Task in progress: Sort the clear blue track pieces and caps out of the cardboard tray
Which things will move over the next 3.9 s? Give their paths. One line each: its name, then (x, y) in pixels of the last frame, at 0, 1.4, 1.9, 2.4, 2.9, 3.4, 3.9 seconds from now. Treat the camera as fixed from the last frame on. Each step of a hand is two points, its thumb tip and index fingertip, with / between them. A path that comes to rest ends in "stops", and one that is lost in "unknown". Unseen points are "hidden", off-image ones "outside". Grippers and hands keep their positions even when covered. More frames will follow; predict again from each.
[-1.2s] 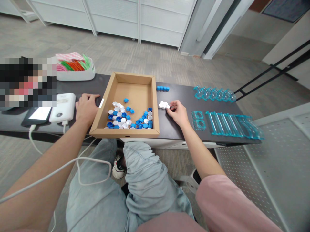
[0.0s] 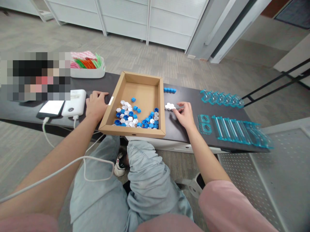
blue hexagonal cap: hidden (129, 115) (165, 78) (168, 94) (168, 95) (167, 93) (167, 92)
right hand: (173, 109)/(177, 105) (134, 115)/(129, 115) (161, 76)/(161, 77) (166, 95)/(170, 93) (167, 97)/(168, 94) (165, 95)/(167, 93) (163, 92)/(167, 92)

